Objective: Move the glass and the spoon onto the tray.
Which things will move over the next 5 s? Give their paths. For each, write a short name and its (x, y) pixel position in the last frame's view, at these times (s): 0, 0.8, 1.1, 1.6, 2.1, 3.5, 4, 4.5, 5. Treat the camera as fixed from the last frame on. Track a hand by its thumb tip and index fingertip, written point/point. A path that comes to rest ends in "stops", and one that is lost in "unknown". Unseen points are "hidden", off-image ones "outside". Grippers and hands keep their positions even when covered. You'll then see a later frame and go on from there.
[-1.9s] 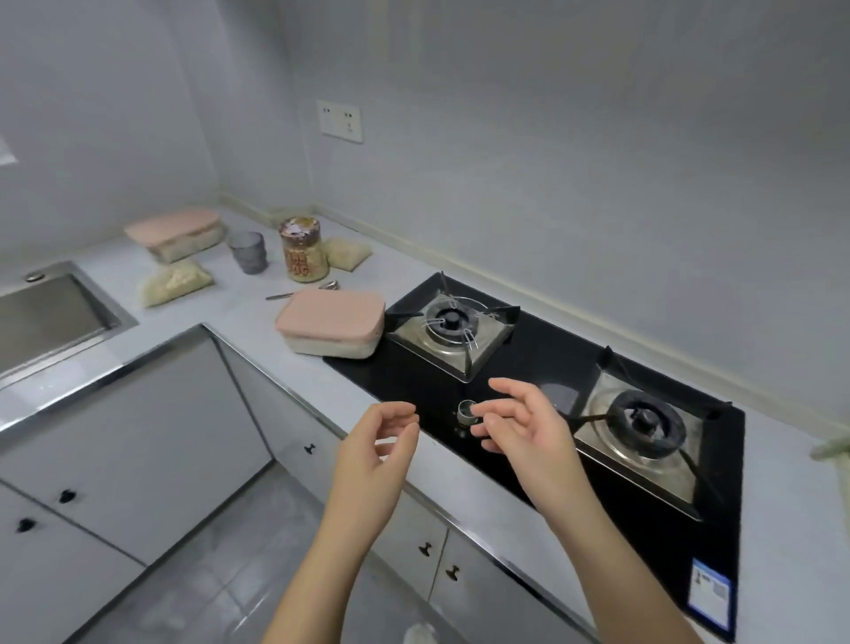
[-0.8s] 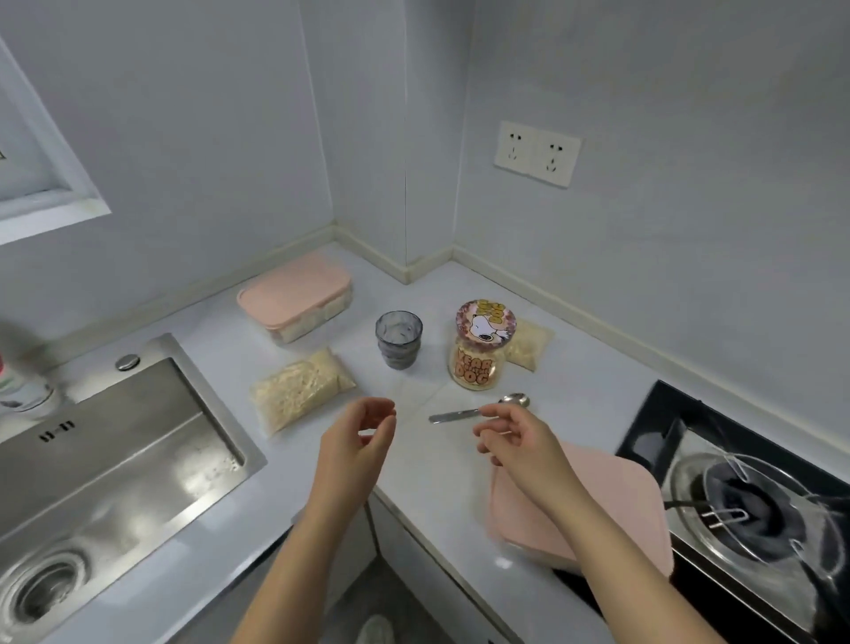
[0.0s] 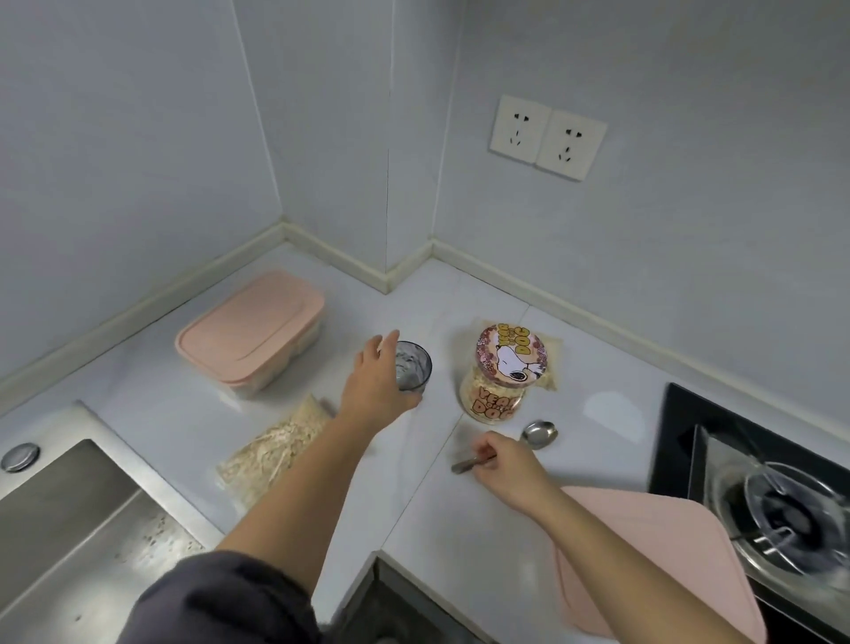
gray textured glass: (409, 368) (422, 445) (421, 446) (420, 446) (437, 429) outside outside outside outside
metal spoon: (511, 446) (509, 452) (514, 456) (517, 417) (601, 445) hidden hidden hidden outside
left hand: (421, 396)/(393, 333) (436, 474)/(420, 399) (438, 478)/(415, 395) (438, 484)/(406, 415) (453, 434)/(433, 408) outside outside outside outside
right hand: (479, 467)/(473, 450) (509, 450)/(493, 441) (521, 450)/(502, 445) (525, 413)/(516, 409) (624, 446)/(612, 441) unknown

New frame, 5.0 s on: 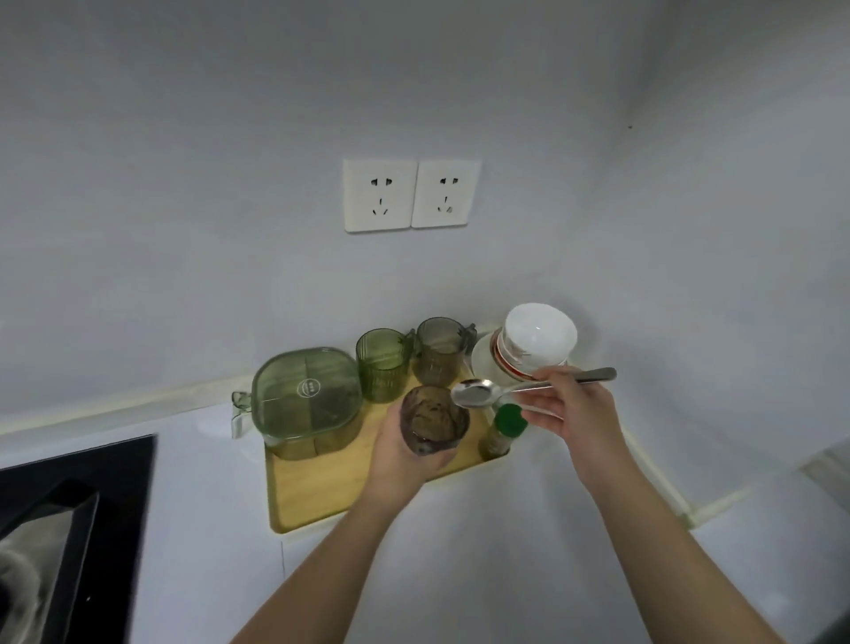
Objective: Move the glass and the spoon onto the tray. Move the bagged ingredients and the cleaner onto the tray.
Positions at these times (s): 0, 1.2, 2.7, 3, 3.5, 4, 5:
gray textured glass: (433, 421) (456, 391) (479, 388) (479, 388) hidden hidden hidden
metal spoon: (531, 385) (496, 368) (516, 378) (516, 378) hidden hidden hidden
left hand: (460, 457)/(429, 403) (466, 425)/(442, 379) (342, 505)/(343, 466) outside unknown
right hand: (545, 375)/(531, 374) (497, 361)/(488, 361) (459, 437)/(448, 423) outside unknown

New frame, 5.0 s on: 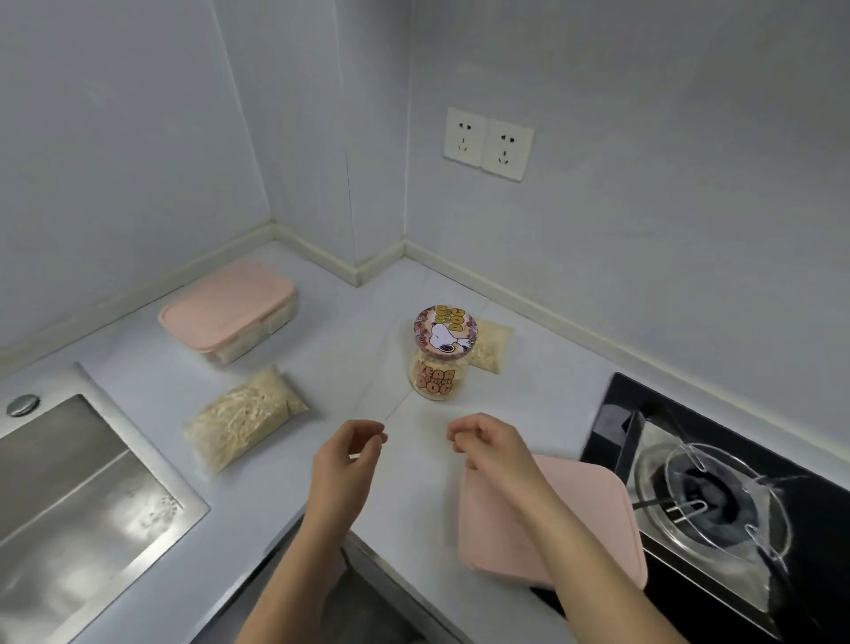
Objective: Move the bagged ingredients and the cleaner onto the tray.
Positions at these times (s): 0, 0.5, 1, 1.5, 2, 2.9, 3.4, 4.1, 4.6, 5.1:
clear bag of oats: (244, 418) (244, 418) (244, 418) (244, 418) (249, 414) (313, 405) (307, 398) (339, 382) (341, 384) (343, 392)
clear bag of oats: (490, 345) (490, 345) (490, 345) (490, 345) (490, 345) (490, 345) (490, 345) (468, 346) (467, 356) (490, 348)
glass jar with Snoopy lid: (442, 352) (438, 351) (408, 344) (398, 339) stops
left hand: (377, 440)/(387, 431) (319, 382)/(324, 375) (277, 373)/(281, 367) (231, 395)/(236, 387) (215, 422)/(171, 426) (299, 379)/(308, 364) (295, 360)/(296, 370) (333, 338)/(330, 343) (331, 347)/(329, 353) (332, 364)/(332, 373)
right hand: (460, 440)/(445, 433) (413, 346)/(467, 304) (382, 333)/(417, 292) (371, 351)/(405, 306) (333, 398)/(342, 355) (326, 407)/(321, 380) (345, 363)/(334, 361) (449, 323)/(454, 307) (444, 319)/(455, 321) (488, 310)/(495, 310)

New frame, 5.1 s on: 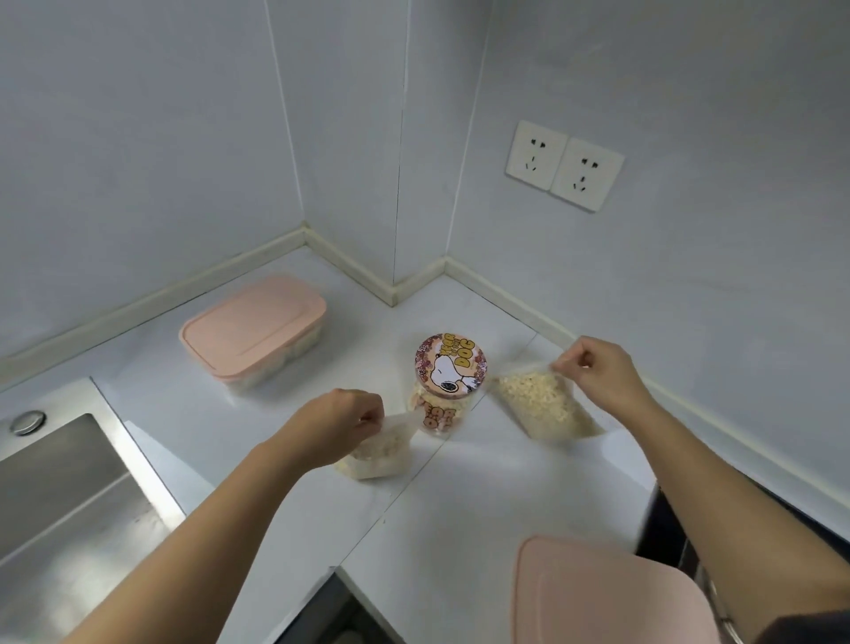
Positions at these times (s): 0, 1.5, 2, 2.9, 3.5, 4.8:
clear bag of oats: (379, 449) (362, 455) (360, 459) hidden hidden hidden
clear bag of oats: (547, 404) (471, 484) (402, 510) (354, 493) (352, 508) outside
left hand: (370, 418)/(370, 430) (370, 418)/(364, 425) (359, 430)/(358, 440) (347, 447)/(339, 432) (368, 462)/(349, 450) outside
right hand: (554, 366)/(564, 369) (499, 457)/(495, 457) (411, 487)/(409, 490) (369, 433)/(367, 437) (377, 453)/(383, 451) outside

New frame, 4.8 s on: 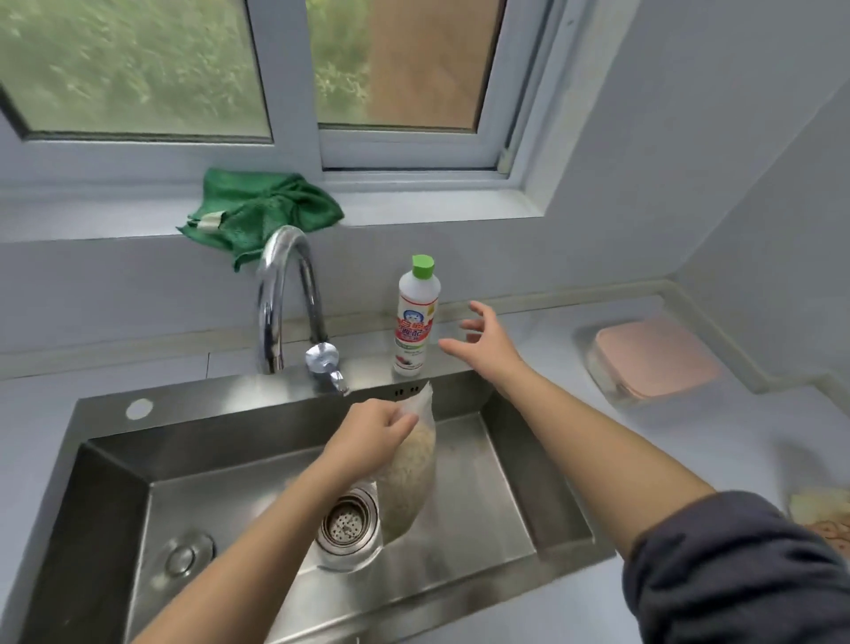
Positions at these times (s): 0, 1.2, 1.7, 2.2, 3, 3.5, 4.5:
clear bag of oats: (408, 471) (684, 629) hidden hidden hidden hidden hidden
white cleaner bottle with green cap: (416, 319) (754, 563) hidden hidden hidden hidden hidden
left hand: (412, 413)/(393, 435) (661, 529)/(634, 560) outside unknown
right hand: (438, 341)/(468, 303) (781, 598)/(842, 569) unknown

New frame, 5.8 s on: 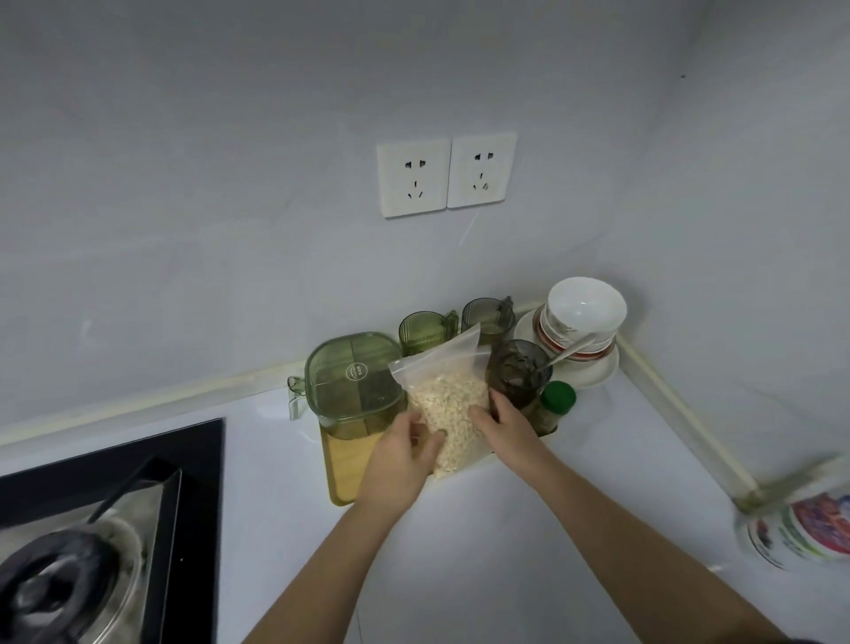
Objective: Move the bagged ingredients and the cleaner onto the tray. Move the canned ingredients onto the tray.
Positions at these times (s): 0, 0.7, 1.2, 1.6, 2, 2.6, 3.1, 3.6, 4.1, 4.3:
left hand: (443, 430)/(427, 419) (453, 422)/(435, 390) (460, 432)/(433, 390) (445, 437)/(413, 398) (443, 443)/(421, 390) (436, 447)/(423, 400) (391, 507)/(395, 472) outside unknown
right hand: (469, 405)/(478, 386) (455, 393)/(464, 372) (450, 437)/(464, 384) (445, 444)/(464, 380) (441, 445)/(449, 388) (451, 449)/(454, 392) (451, 486)/(457, 449) outside unknown

